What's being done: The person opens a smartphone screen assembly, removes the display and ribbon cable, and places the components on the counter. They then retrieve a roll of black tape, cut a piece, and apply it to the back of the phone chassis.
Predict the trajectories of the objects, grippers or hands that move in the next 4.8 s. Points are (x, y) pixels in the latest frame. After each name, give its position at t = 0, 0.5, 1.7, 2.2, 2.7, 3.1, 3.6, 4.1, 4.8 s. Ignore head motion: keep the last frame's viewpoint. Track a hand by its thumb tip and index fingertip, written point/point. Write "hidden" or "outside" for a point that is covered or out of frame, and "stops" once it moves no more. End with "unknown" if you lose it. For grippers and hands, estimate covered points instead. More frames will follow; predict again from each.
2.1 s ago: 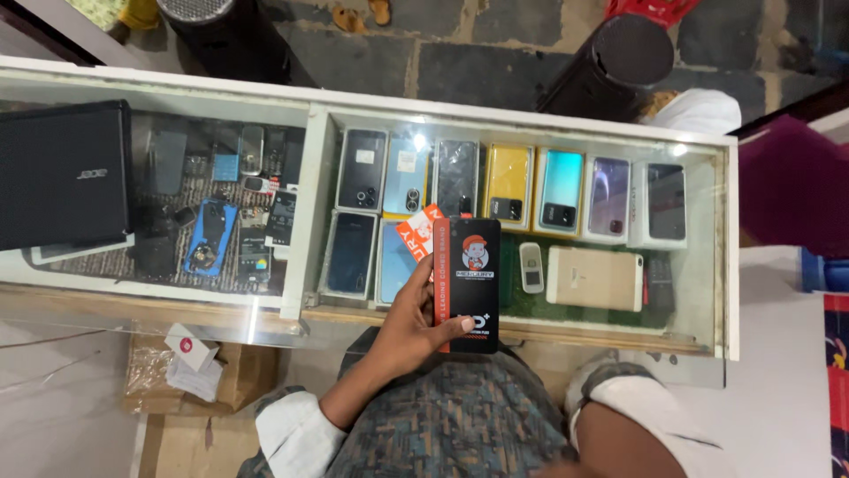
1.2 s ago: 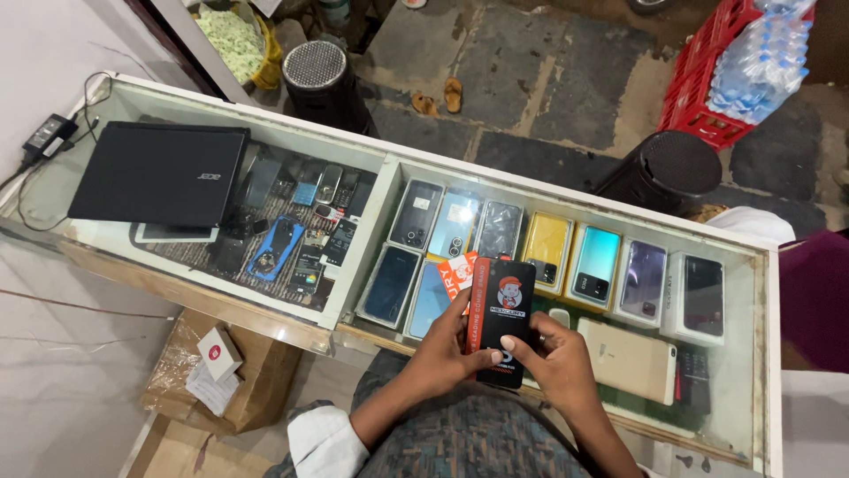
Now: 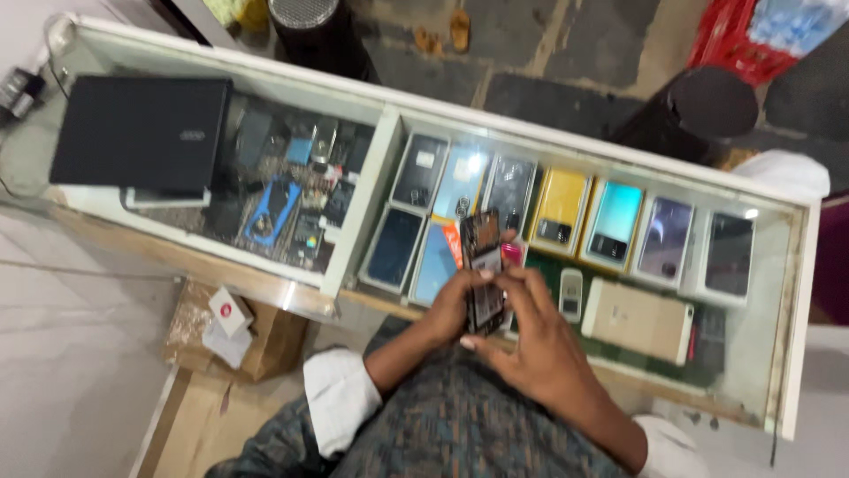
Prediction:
phone chassis: (483, 271) (493, 314) (463, 309) (403, 283) (400, 266) (470, 284) (463, 284) (436, 271) (448, 281)
white phone battery: (487, 289) (490, 331) (464, 320) (403, 298) (400, 280) (471, 308) (465, 305) (433, 294) (446, 303)
left hand: (488, 274)/(509, 240) (486, 337)/(523, 313) (464, 329)/(488, 316) (406, 282)/(434, 265) (370, 225)/(446, 235) (442, 258)/(503, 279) (434, 260)/(496, 262) (414, 247)/(477, 233) (433, 257)/(477, 287)
right hand: (473, 336)/(496, 278) (522, 297)/(531, 287) (485, 306)/(488, 293) (431, 275)/(439, 266) (426, 279)/(434, 271) (463, 280)/(466, 268) (463, 283)/(457, 269) (437, 271)/(433, 256) (448, 278)/(446, 265)

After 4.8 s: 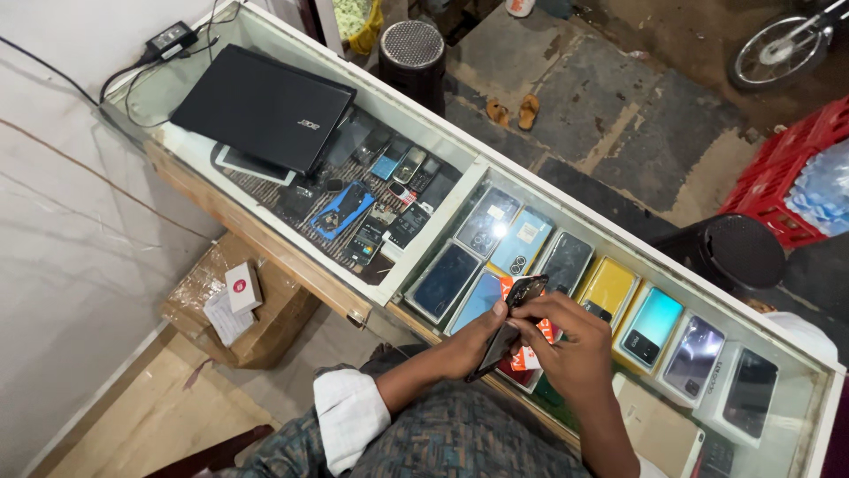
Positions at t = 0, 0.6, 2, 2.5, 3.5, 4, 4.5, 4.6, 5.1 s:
phone chassis: (507, 325) (509, 331) (488, 310) (495, 312) (490, 319) stops
white phone battery: (499, 345) (501, 352) (492, 318) (498, 318) (494, 322) (495, 325) (502, 329) stops
left hand: (497, 300)/(523, 341) (495, 297)/(531, 337) (470, 272)/(510, 288) (479, 274)/(516, 295) (472, 281)/(510, 303) (472, 283)/(509, 302) (481, 286)/(519, 306) (482, 286)/(520, 305) (479, 280)/(517, 296)
right hand: (515, 322)/(518, 310) (517, 328)/(528, 314) (504, 349)/(499, 340) (498, 358)/(502, 350) (498, 368)/(495, 357) (499, 368)/(499, 361) (498, 372)/(502, 356) (498, 370)/(503, 355) (506, 358)/(511, 330)

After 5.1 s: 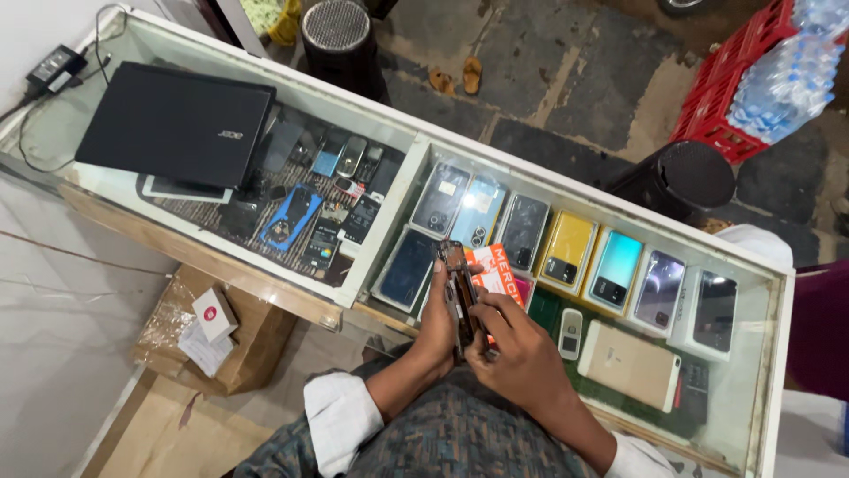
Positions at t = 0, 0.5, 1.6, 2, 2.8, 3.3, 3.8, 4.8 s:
phone chassis: (459, 299) (467, 302) (485, 304) (505, 319) (497, 317) (494, 289) (511, 279) (517, 304)
white phone battery: (468, 301) (503, 305) (574, 345) (572, 344) (588, 337) (573, 339) (571, 336) hidden
left hand: (437, 263)/(479, 270) (447, 268)/(493, 273) (459, 258)/(534, 275) (476, 272)/(547, 290) (468, 277)/(536, 284) (475, 245)/(538, 272) (491, 232)/(559, 269) (501, 284)/(541, 311)
right hand: (474, 337)/(473, 308) (510, 313)/(529, 297) (580, 346)/(598, 334) (552, 350)/(589, 337) (580, 344)/(586, 340) (556, 352)/(578, 339) (552, 347)/(579, 336) (525, 293)/(539, 291)

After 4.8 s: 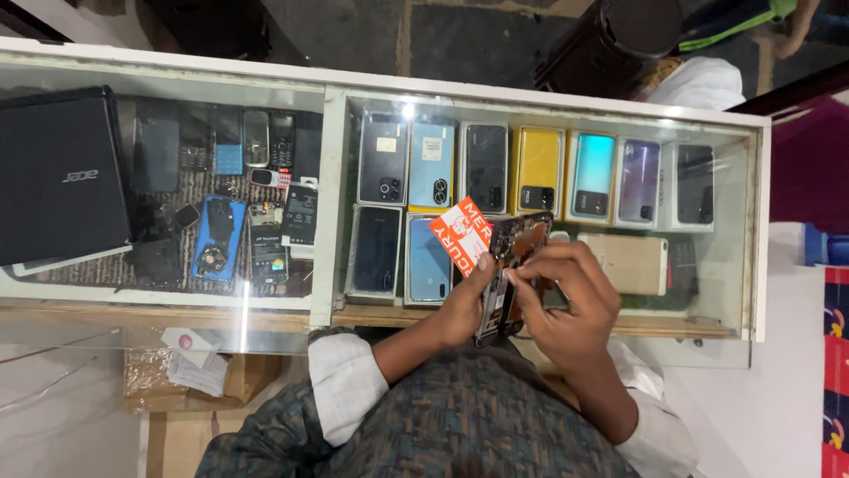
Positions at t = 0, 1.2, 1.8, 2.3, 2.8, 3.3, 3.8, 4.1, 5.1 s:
phone chassis: (509, 275) (514, 286) (495, 280) (467, 270) (472, 264) (492, 269) (487, 273) (490, 270) (494, 266)
left hand: (484, 252)/(531, 262) (506, 259)/(533, 288) (475, 240)/(539, 245) (423, 227)/(501, 211) (412, 244)/(486, 204) (420, 261)/(494, 201) (413, 270)/(485, 203) (416, 262)/(487, 198) (425, 260)/(495, 199)
right hand: (518, 272)/(534, 269) (528, 277)/(537, 266) (511, 301)/(525, 290) (498, 301)/(515, 264) (512, 326)/(540, 274) (509, 345)/(544, 288) (511, 341)/(542, 278) (512, 338)/(544, 280) (510, 335)/(527, 266)

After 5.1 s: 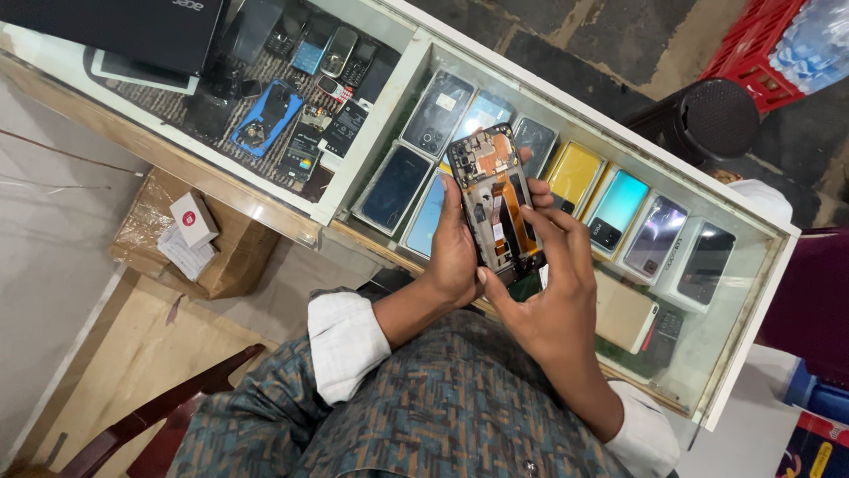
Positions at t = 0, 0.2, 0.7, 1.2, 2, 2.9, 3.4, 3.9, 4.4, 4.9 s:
phone chassis: (497, 204) (497, 207) (490, 208) (492, 212) (505, 197) (616, 254) (611, 277) (588, 283) (559, 284) (561, 272)
phone display panel with ribbon cable: hidden hidden hidden hidden (474, 234) (466, 244) (458, 244) (423, 246) (437, 275) (443, 211)
left hand: (440, 173)/(523, 151) (443, 176)/(524, 155) (442, 179)/(516, 156) (441, 180)/(514, 160) (445, 199)/(521, 208) (403, 194)/(500, 198) (401, 203)/(480, 206) (367, 223)/(431, 205) (374, 258)/(445, 231) (385, 195)/(455, 167)
right hand: (484, 273)/(526, 211) (482, 276)/(511, 210) (476, 274)/(501, 223) (480, 277)/(508, 239) (492, 264)/(550, 199) (617, 308)/(629, 255) (635, 328)/(598, 280) (568, 320)/(598, 291) (539, 307)/(569, 280) (522, 266)/(512, 240)

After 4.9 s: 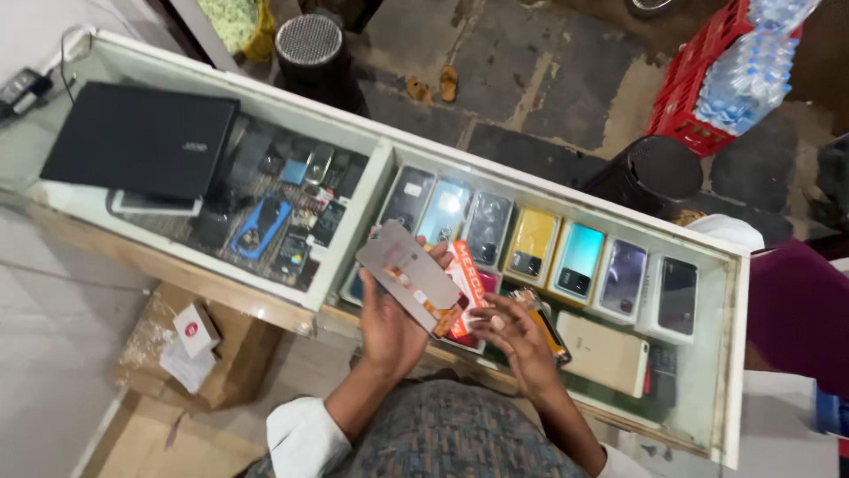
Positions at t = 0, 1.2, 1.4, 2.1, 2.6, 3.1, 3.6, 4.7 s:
phone display panel with ribbon cable: (413, 278) (516, 387) (515, 396) (463, 367) (445, 366) (469, 380) (472, 387) (483, 405)
left hand: (359, 270)/(418, 239) (501, 343)/(513, 300) (494, 346)/(519, 297) (439, 334)/(460, 279) (437, 330)/(454, 287) (461, 340)/(480, 301) (480, 330)/(494, 304) (501, 326)/(514, 320)
right hand: (498, 320)/(487, 298) (544, 367)/(518, 311) (535, 370)/(508, 310) (497, 336)/(505, 296) (465, 415)/(449, 352) (495, 354)/(503, 346) (506, 245)/(508, 218) (536, 319)/(542, 290)

